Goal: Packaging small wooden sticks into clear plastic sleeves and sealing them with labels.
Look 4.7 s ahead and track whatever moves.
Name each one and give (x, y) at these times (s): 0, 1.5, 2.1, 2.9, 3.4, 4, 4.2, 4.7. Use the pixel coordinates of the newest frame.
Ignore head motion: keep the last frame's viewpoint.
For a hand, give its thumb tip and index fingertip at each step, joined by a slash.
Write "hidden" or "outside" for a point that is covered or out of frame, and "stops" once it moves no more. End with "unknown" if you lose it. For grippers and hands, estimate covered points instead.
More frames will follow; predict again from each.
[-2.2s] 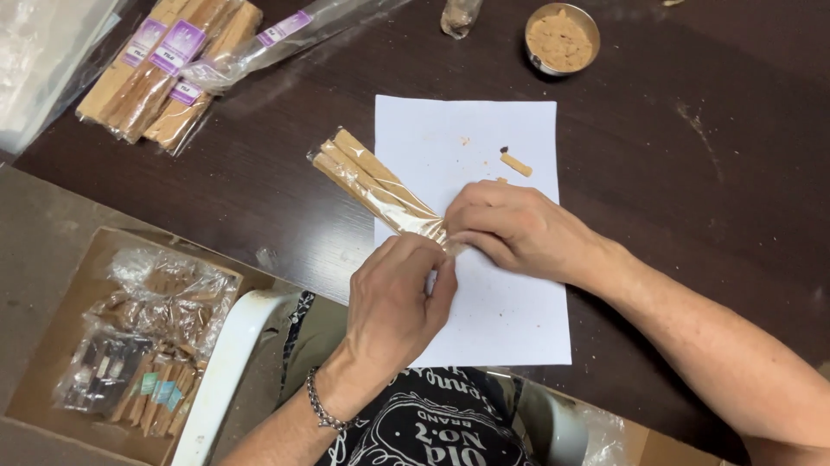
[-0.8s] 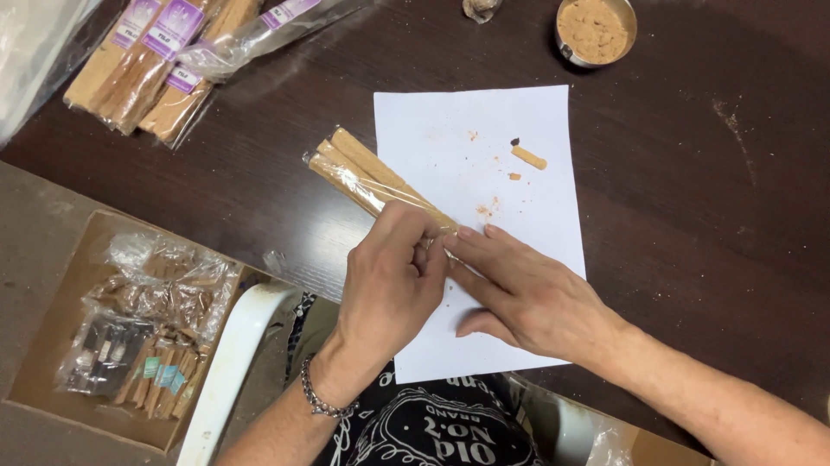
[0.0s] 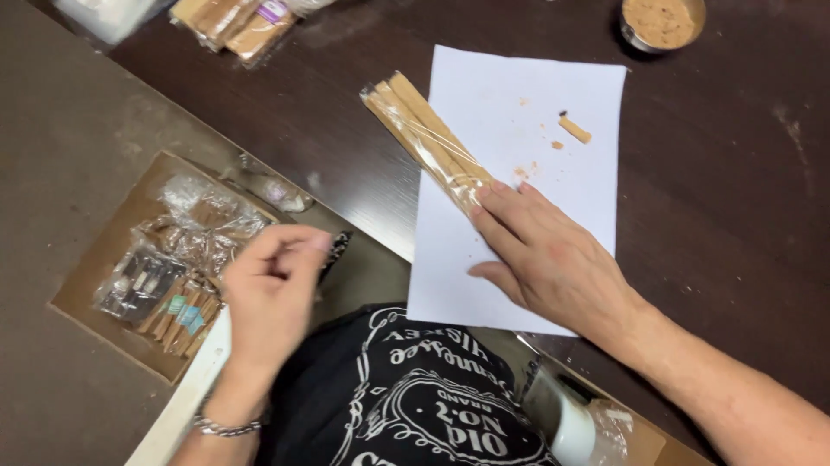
clear pack of three wooden sticks, unlabelled: (434, 149) (442, 160) (442, 160) (442, 160) (462, 159) (456, 165) (451, 156) (442, 147)
left hand: (321, 241)/(323, 242) (497, 367)/(492, 379) (498, 368)/(511, 376) (544, 414)/(544, 406) (484, 191)/(469, 139) (476, 183)/(463, 128) (473, 184)/(444, 107) (472, 216)/(500, 191)

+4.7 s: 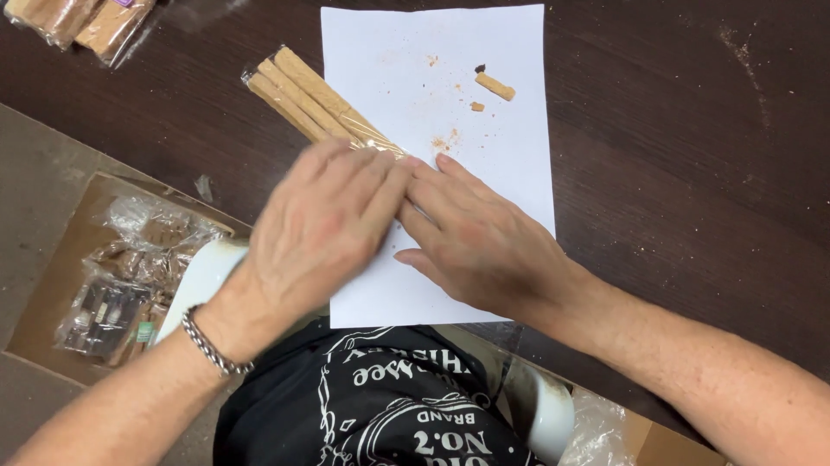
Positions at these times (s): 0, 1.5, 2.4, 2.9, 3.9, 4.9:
clear pack of three wooden sticks, unlabelled: (335, 120) (334, 107) (341, 117) (354, 127) (269, 49) (333, 135)
left hand: (385, 195)/(405, 162) (348, 212)/(378, 137) (267, 125)/(220, 39) (320, 136)/(382, 83) (253, 42)/(268, 37) outside
right hand: (399, 256)/(390, 190) (405, 257)/(390, 193) (399, 250)/(391, 194) (444, 208)/(436, 136) (515, 229)/(559, 103) (449, 31)/(437, 2)

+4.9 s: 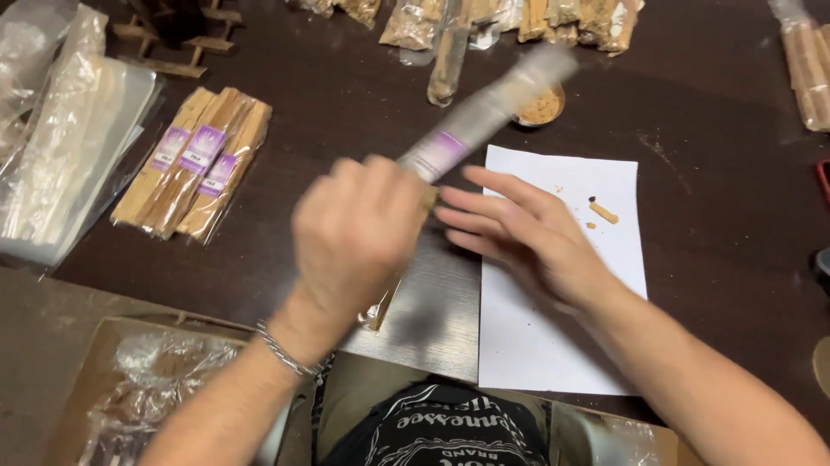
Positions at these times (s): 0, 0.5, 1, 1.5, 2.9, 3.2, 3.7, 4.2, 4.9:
empty clear plastic sleeve: (464, 132) (560, 79) outside (532, 36) (556, 11) (558, 12) (556, 12) (561, 20) (560, 24)
purple and white sticker label: (434, 155) (531, 129) (554, 43) hidden hidden hidden hidden hidden hidden
left hand: (422, 169)/(400, 210) (518, 170)/(508, 172) (560, 99)/(591, 81) (562, 98)/(568, 97) (558, 96)/(576, 67) (557, 103)/(570, 71) (556, 98)/(577, 56) (558, 91)/(571, 65) (555, 96)/(565, 63)
right hand: (496, 209)/(465, 175) (533, 97)/(519, 86) (577, 65)/(610, 29) (582, 66)/(612, 39) (582, 63)/(575, 56) (619, 36)/(606, 31) (586, 57)/(576, 57) (605, 51)/(585, 60) (606, 48)/(591, 63)

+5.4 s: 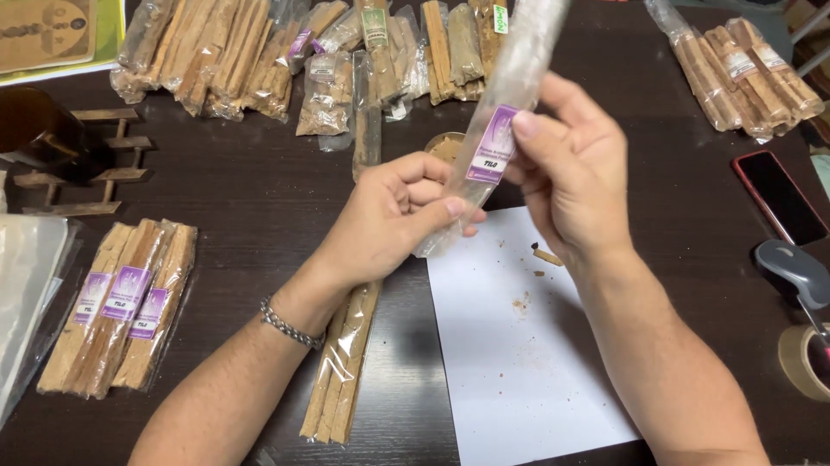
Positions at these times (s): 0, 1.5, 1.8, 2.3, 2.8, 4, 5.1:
empty clear plastic sleeve: (503, 123) (429, 221) (447, 195) (452, 181) (438, 176) (438, 197) (437, 196)
purple and white sticker label: (494, 144) (448, 224) (458, 181) (479, 144) (451, 129) hidden (452, 178)
left hand: (467, 205)/(467, 193) (448, 200)/(407, 92) (448, 210)/(438, 204) (466, 210)/(410, 199) (440, 168)/(437, 184) (440, 195)/(455, 187) (439, 191)/(450, 176)
right hand: (514, 121)/(511, 75) (455, 224)/(456, 214) (490, 140)/(552, 59) (483, 136)/(472, 156) (497, 131)/(519, 119) (455, 184)/(452, 168) (466, 168)/(460, 167)

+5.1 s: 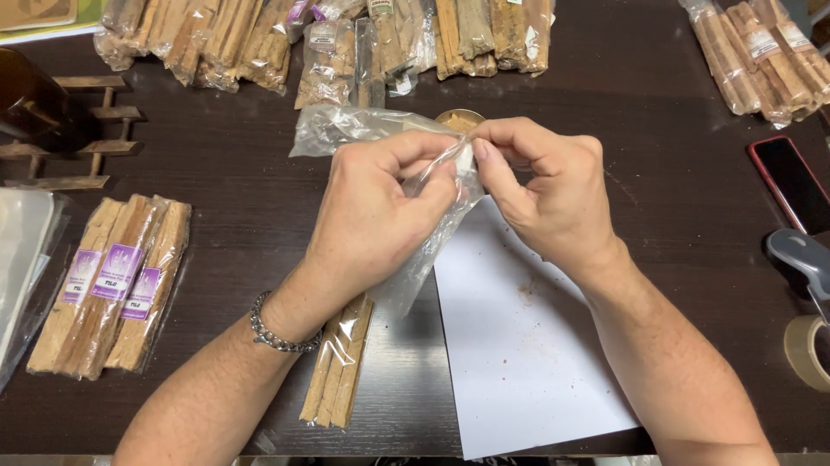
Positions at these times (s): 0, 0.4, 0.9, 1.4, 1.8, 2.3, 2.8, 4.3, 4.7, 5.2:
empty clear plastic sleeve: (447, 175) (446, 182) (437, 180) (440, 182) (440, 183) (442, 183) (440, 185) (443, 194) stops
left hand: (451, 168)/(462, 153) (478, 186)/(464, 202) (459, 168)/(462, 187) (464, 176)/(423, 205) (464, 174)/(458, 194) (463, 177)/(425, 205) (461, 184)/(433, 208) (474, 193)/(421, 222) (477, 195)/(415, 222) (477, 200)/(427, 231)
right hand: (479, 144)/(473, 144) (477, 152)/(467, 149) (458, 172)/(456, 140) (467, 155)/(462, 160) (479, 148)/(467, 149) (472, 155)/(471, 158) (482, 149)/(481, 164) (482, 154)/(487, 173) (485, 151)/(489, 171) (490, 148)/(494, 169)

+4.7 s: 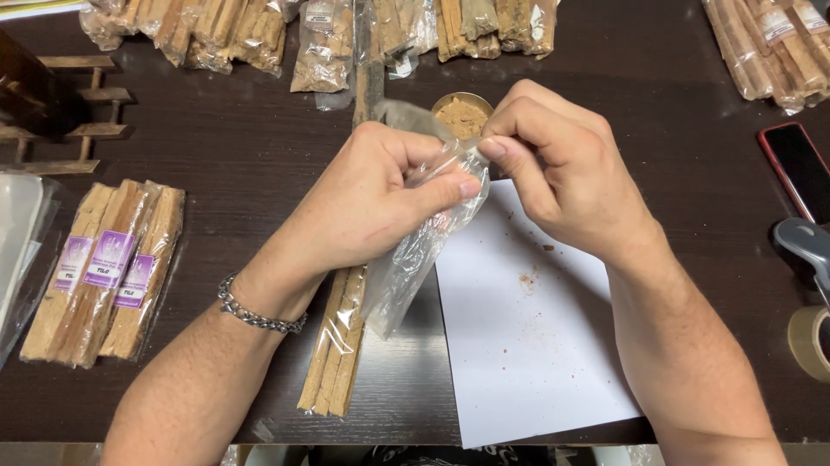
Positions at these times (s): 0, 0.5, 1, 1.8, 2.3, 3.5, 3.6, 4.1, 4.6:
empty clear plastic sleeve: (447, 181) (448, 183) (450, 184) (449, 185) (450, 185) (447, 183) (448, 183) (444, 172) (451, 149)
purple and white sticker label: (474, 142) (479, 144) (484, 140) (479, 139) (485, 151) (503, 126) (508, 122) (516, 109) (500, 111)
left hand: (481, 181)/(415, 209) (481, 186)/(427, 218) (481, 191)/(442, 226) (491, 208)/(434, 215) (472, 154)/(444, 202) (471, 157)/(422, 200) (470, 156)/(415, 198) (458, 145)/(417, 193) (484, 167)/(472, 158)
right hand: (489, 134)/(493, 156) (494, 132)/(498, 154) (501, 128)/(508, 151) (501, 133)/(497, 150) (494, 166)/(483, 153) (517, 93)/(518, 120) (523, 87)/(524, 116) (537, 71)/(539, 102) (519, 88)/(520, 104)

